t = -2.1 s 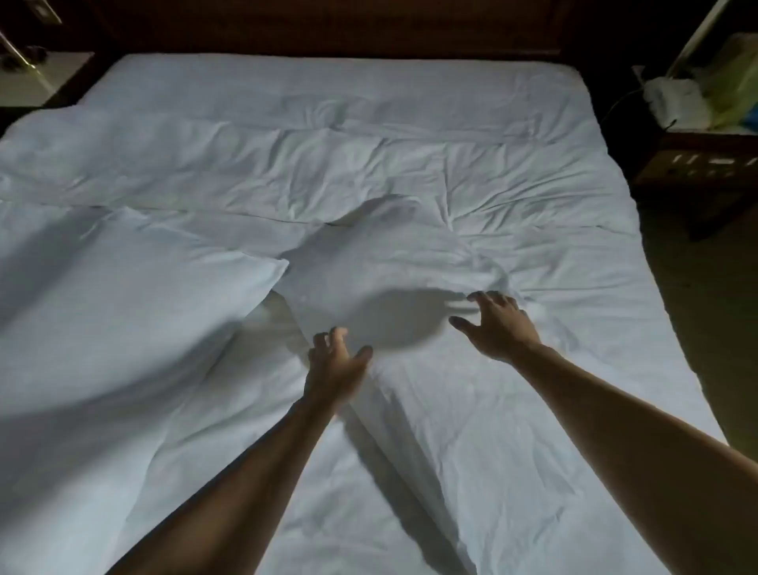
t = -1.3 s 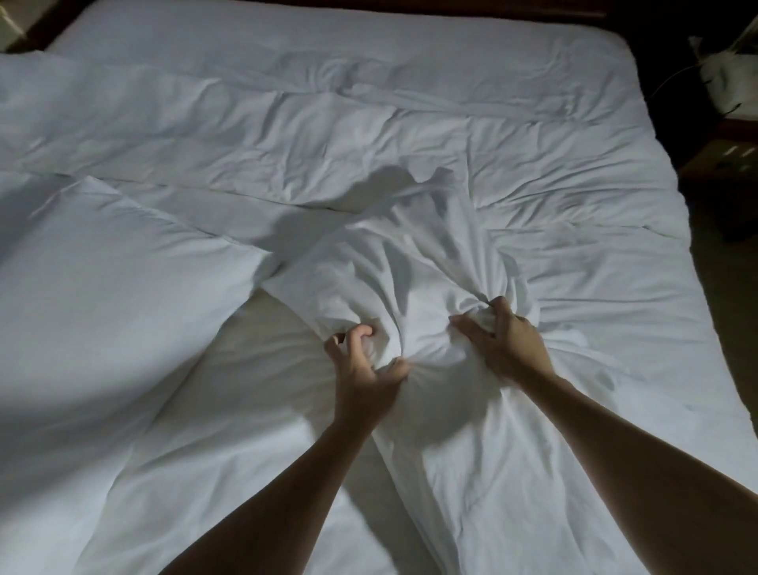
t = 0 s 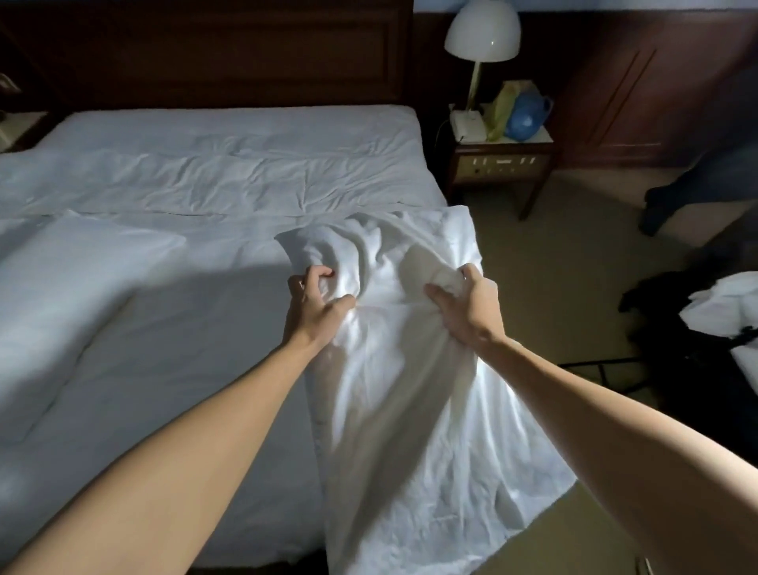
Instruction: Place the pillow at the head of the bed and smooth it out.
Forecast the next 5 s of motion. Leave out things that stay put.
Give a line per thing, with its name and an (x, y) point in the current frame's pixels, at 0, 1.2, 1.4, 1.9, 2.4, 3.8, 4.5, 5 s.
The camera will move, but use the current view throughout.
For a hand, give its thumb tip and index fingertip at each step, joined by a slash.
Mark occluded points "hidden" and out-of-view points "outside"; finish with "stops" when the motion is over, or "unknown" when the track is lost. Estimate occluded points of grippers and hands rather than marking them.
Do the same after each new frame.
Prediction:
white pillow: (415, 385) (547, 180) (531, 152) (445, 92) (378, 59) (319, 125) stops
left hand: (350, 296)/(334, 274) (492, 134)/(470, 125) (481, 112)/(455, 107) (407, 60)/(384, 62) (348, 33)/(327, 37) (293, 102)/(280, 103) (275, 124)/(263, 125) (290, 108)/(281, 109)
right hand: (427, 284)/(450, 285) (531, 103)/(535, 102) (514, 82)/(518, 82) (428, 37)/(430, 37) (357, 18)/(359, 14) (325, 105)/(326, 98) (347, 115)/(346, 109) (330, 107)/(331, 99)

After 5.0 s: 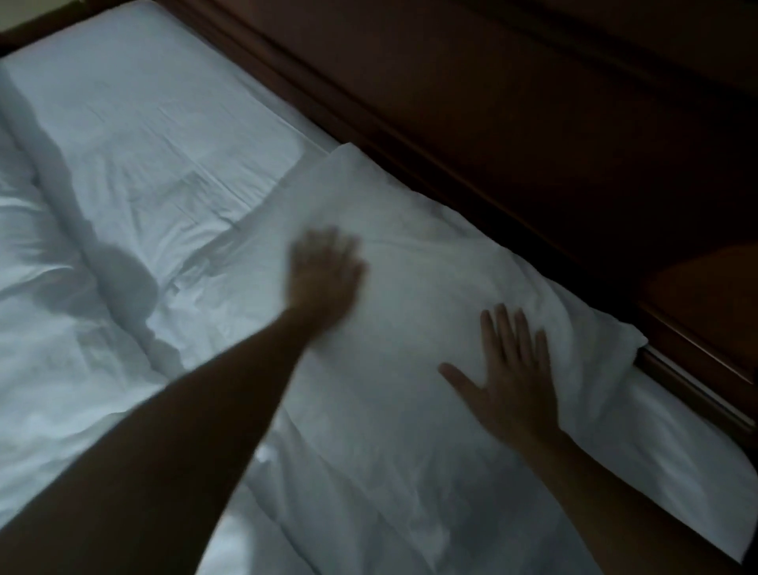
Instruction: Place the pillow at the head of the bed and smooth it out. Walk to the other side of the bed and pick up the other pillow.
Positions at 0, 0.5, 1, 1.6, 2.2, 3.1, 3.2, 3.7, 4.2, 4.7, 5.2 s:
left hand: (355, 268)/(347, 242) (424, 233)/(426, 215) (295, 194)/(276, 195) (284, 308)/(260, 285) outside unknown
right hand: (447, 369)/(491, 316) (449, 263)/(459, 237) (480, 282)/(500, 258) (431, 463)/(455, 404) outside unknown

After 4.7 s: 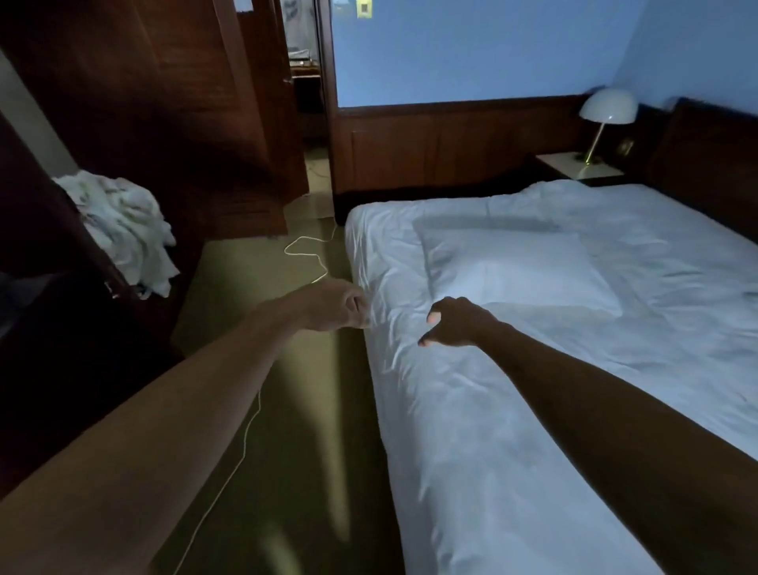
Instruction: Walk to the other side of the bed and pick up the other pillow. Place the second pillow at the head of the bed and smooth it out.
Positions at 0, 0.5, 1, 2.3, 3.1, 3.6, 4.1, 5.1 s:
white pillow: (521, 270) (521, 270) (521, 270) (499, 269) (492, 252) (420, 171) (361, 137) (444, 123)
left hand: (369, 325)/(364, 314) (375, 208)/(377, 205) (409, 171)/(417, 171) (511, 238)/(522, 237) (494, 219)/(501, 211) (415, 135)/(418, 130) (357, 106)/(358, 101) (452, 91)/(458, 88)
right hand: (416, 347)/(428, 324) (402, 232)/(417, 229) (427, 200)/(444, 202) (514, 248)/(532, 258) (506, 237)/(525, 235) (440, 147)/(453, 139) (382, 111)/(389, 105) (464, 100)/(473, 96)

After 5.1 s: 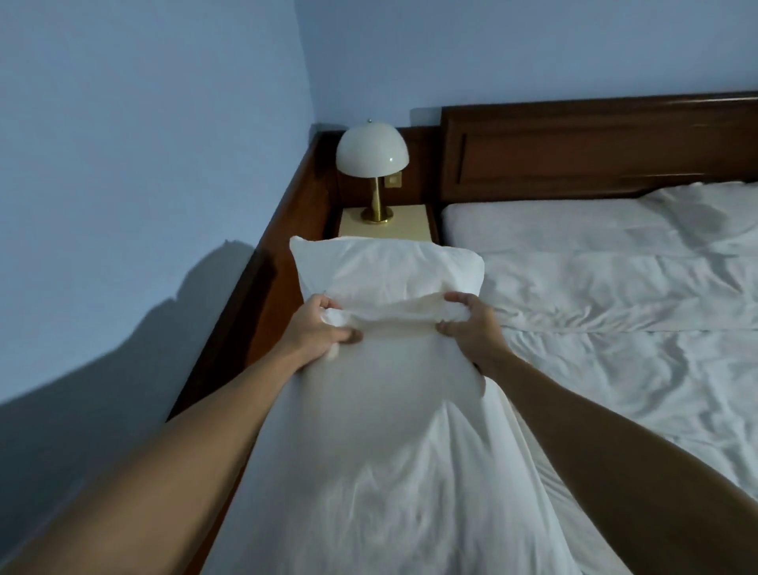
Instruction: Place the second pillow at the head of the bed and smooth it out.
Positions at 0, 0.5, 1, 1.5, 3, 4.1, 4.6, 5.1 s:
white pillow: (391, 403) (430, 298) (498, 241) (551, 223) (561, 236) (557, 243) stops
left hand: (364, 333)/(341, 306) (423, 212)/(415, 194) (511, 165)/(511, 152) (569, 155)/(573, 149) (573, 192)/(570, 185) (569, 213)/(564, 202) (548, 201)/(541, 198) (521, 190)/(515, 190)
right hand: (438, 327)/(444, 300) (479, 228)/(492, 212) (551, 184)/(567, 175) (595, 175)/(613, 172) (587, 188)/(593, 183) (586, 207)/(589, 199) (631, 197)/(641, 198) (613, 191)/(624, 192)

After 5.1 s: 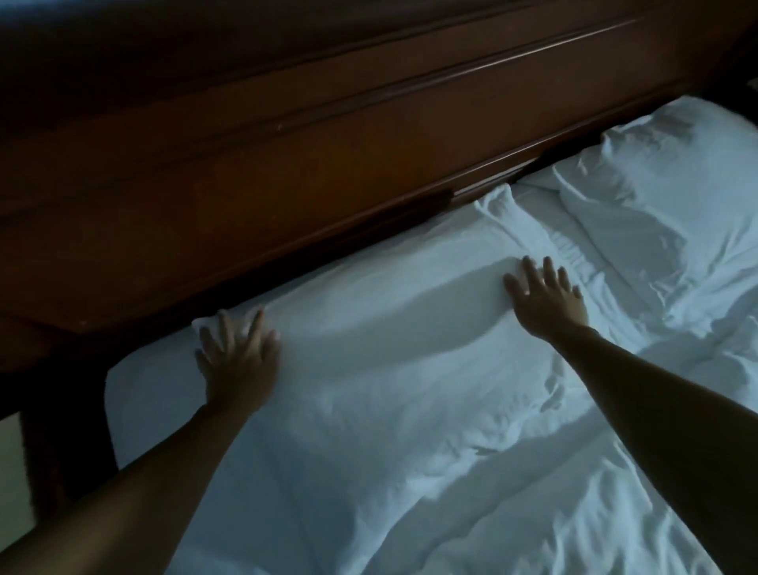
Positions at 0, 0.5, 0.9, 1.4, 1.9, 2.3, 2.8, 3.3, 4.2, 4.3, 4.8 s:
white pillow: (669, 196) (669, 196) (669, 196) (669, 196) (669, 196) (669, 196) (669, 196) (669, 196) (669, 204) (666, 206) (672, 211)
white pillow: (403, 362) (405, 363) (395, 362) (390, 364) (382, 359) (453, 280) stops
left hand: (272, 335)/(258, 313) (272, 321)/(208, 332) (270, 319)/(219, 334) (258, 307)/(214, 312) (255, 305)/(214, 314) (427, 280)/(408, 255) (543, 232)/(522, 212) (598, 200)/(581, 189) (563, 201)/(549, 188) (558, 206)/(542, 191) (612, 190)/(600, 175)
right hand: (509, 279)/(525, 258) (502, 228)/(537, 229) (498, 228)/(518, 232) (505, 208)/(510, 220) (498, 200)/(506, 208) (492, 211)/(508, 203) (609, 238)/(625, 231) (651, 262)/(701, 251) (675, 276)/(666, 272) (673, 278)/(664, 276) (678, 237)/(700, 230)

